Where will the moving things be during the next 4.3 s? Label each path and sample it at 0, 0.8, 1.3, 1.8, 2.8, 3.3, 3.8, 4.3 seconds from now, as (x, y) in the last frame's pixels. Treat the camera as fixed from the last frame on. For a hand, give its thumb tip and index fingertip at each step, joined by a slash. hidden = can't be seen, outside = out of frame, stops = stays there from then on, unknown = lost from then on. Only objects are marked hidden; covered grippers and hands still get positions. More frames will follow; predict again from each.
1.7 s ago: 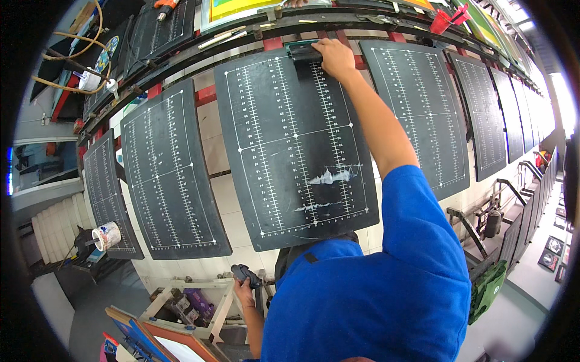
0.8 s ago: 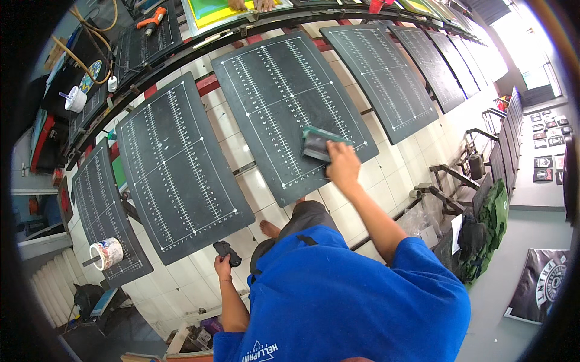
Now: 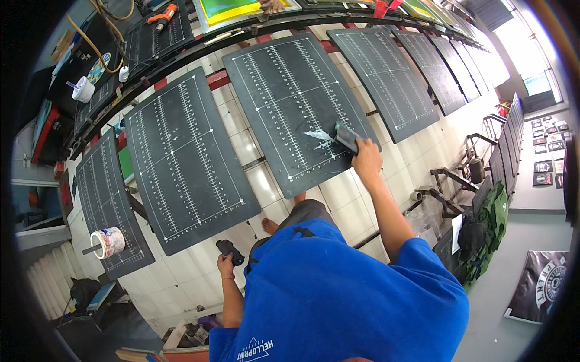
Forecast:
black squeegee with green blade: (347, 138) (320, 138) (315, 119) (307, 85) (322, 157) (311, 150) (341, 169) (327, 109)
dark gray rag: (229, 252) (241, 248) (246, 251) (255, 250) (251, 256) (255, 255) (254, 244) (246, 248)
left hand: (231, 252)/(228, 251) (242, 248)/(239, 249) (247, 251)/(245, 252) (256, 250)/(254, 251) (253, 256)/(251, 257) (257, 255)/(255, 257) (251, 242)/(250, 244) (245, 246)/(243, 250)
right hand: (357, 154)/(356, 140) (338, 150)/(332, 137) (332, 130)/(328, 118) (321, 93)/(316, 81) (343, 164)/(327, 149) (332, 153)/(315, 139) (360, 175)/(343, 160) (345, 121)/(333, 102)

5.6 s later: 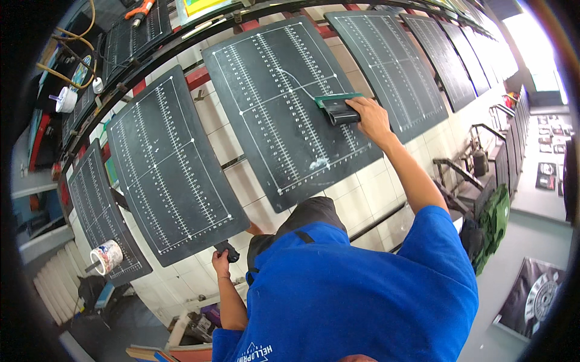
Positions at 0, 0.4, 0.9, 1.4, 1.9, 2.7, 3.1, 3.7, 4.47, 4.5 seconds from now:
black squeegee with green blade: (340, 109) (314, 152) (307, 129) (180, 145) (164, 168) (339, 96) (264, 52) (291, 175) stops
dark gray rag: (227, 252) (211, 250) (208, 253) (215, 264) (222, 276) (211, 275) (214, 266) (231, 248) (242, 228) (245, 228)
left hand: (226, 248)/(224, 250) (209, 247)/(208, 247) (208, 253)/(206, 252) (216, 264)/(215, 264) (222, 275)/(221, 275) (211, 274)/(210, 274) (215, 268)/(213, 270) (233, 249)/(228, 249) (241, 228)/(238, 226) (243, 227)/(241, 225)
right hand: (361, 119)/(349, 100) (320, 173)/(326, 166) (314, 136)/(315, 133) (187, 149)/(195, 141) (180, 174)/(183, 165) (340, 113)/(348, 108) (270, 68)/(279, 67) (316, 177)/(299, 165) (314, 176)/(294, 168) (314, 177)/(294, 170)

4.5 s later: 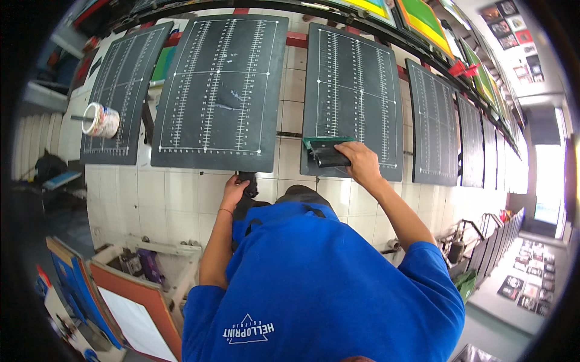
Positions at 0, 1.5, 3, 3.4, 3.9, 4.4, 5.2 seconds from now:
black squeegee with green blade: (328, 152) (363, 151) (342, 151) (375, 104) (321, 158) (365, 85) (367, 51)
dark gray rag: (247, 184) (337, 186) (197, 196) (196, 199) (203, 221) (208, 211) (216, 230)
left hand: (248, 181)/(245, 179) (334, 192)/(338, 183) (195, 197)/(198, 194) (195, 201)/(198, 198) (202, 222)/(203, 220) (208, 213)/(208, 211) (216, 233)/(214, 231)
right hand: (348, 163)/(338, 147) (384, 157)/(378, 153) (333, 173)/(342, 165) (378, 119)/(383, 113) (331, 176)/(333, 161) (377, 98)/(376, 95) (380, 58)/(375, 49)

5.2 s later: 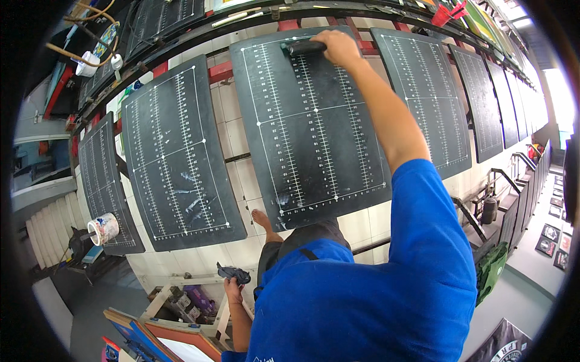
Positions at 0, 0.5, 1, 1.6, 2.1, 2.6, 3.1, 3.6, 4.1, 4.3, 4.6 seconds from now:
black squeegee with green blade: (304, 46) (332, 76) (236, 65) (295, 239) (394, 190) (438, 167) (434, 160) (434, 153) (429, 150) (431, 150) (432, 159)
dark gray rag: (234, 273) (239, 265) (243, 279) (249, 237) (247, 244) (260, 222) (260, 228) (263, 219) (317, 218) (274, 227) (339, 201)
left hand: (234, 276)/(232, 274) (240, 269)/(238, 266) (244, 282)/(242, 279) (248, 242)/(249, 237) (248, 247)/(248, 243) (264, 230)/(253, 218) (263, 237)/(253, 227) (263, 222)/(253, 223) (316, 224)/(309, 223) (278, 231)/(271, 230) (346, 205)/(337, 205)
right hand: (325, 47)/(314, 39) (354, 90)/(346, 79) (255, 68)/(256, 66) (315, 249)/(302, 237) (392, 209)/(394, 201) (437, 180)/(437, 173) (437, 175)/(435, 167) (437, 168)/(435, 159) (435, 168)/(431, 156) (436, 169)/(433, 157) (436, 176)/(434, 166)

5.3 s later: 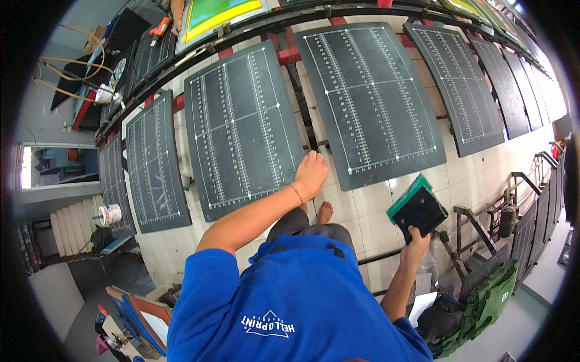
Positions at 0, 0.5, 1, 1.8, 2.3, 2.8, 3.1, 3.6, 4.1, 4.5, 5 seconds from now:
black squeegee with green blade: (418, 209) (421, 193) (419, 191) (419, 204) (365, 175) (273, 123) (251, 161) (172, 177) (153, 196) (158, 215) (156, 218)
dark gray rag: hidden hidden (201, 69) hidden hidden (227, 283) (220, 282) (182, 256) (157, 250) (116, 231) (115, 222)
left hand: (318, 173)/(319, 166) (287, 57)/(287, 55) (200, 70)/(197, 72) (316, 128)/(315, 124) (268, 226)/(266, 222) (224, 279)/(224, 279) (217, 278)/(219, 277) (180, 255)/(180, 253) (152, 249)/(155, 250) (115, 229)/(115, 232) (123, 223)/(115, 220)
right hand: (412, 227)/(418, 217) (417, 214)/(425, 207) (414, 211)/(419, 205) (412, 224)/(420, 215) (366, 197)/(370, 183) (282, 138)/(288, 124) (262, 178)/(261, 165) (178, 190)/(179, 179) (162, 204)/(152, 194) (168, 228)/(156, 216) (107, 222)/(101, 213)

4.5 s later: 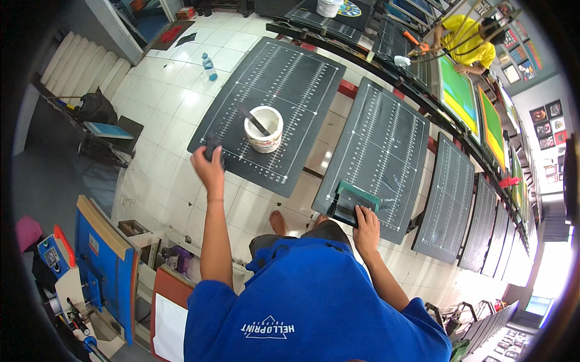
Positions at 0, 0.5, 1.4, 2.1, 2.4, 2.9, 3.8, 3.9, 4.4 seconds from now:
dark gray rag: (213, 148) (224, 135) stops
white paint-stained tub: (264, 129) (264, 129) (271, 126) (277, 125) (281, 123) (339, 131) (348, 148) (349, 149) (368, 157)
long dark spatula: (254, 121) (254, 121) (287, 110) (293, 110) (306, 117) (369, 131) (393, 162) (395, 172) (402, 165)
left hand: (218, 147)/(206, 147) (242, 152)/(230, 134) (273, 154)/(248, 135) (275, 151)/(255, 123) (276, 149)/(257, 120) (326, 157)/(312, 124) (334, 175)/(321, 145) (334, 176)/(321, 144) (343, 177)/(340, 142)
right hand: (359, 228)/(358, 207) (292, 150)/(293, 125) (297, 102)/(304, 94) (311, 107)/(309, 103) (318, 111)/(317, 109) (399, 136)/(395, 134) (395, 195)/(395, 184) (400, 203)/(402, 192) (423, 178)/(422, 172)

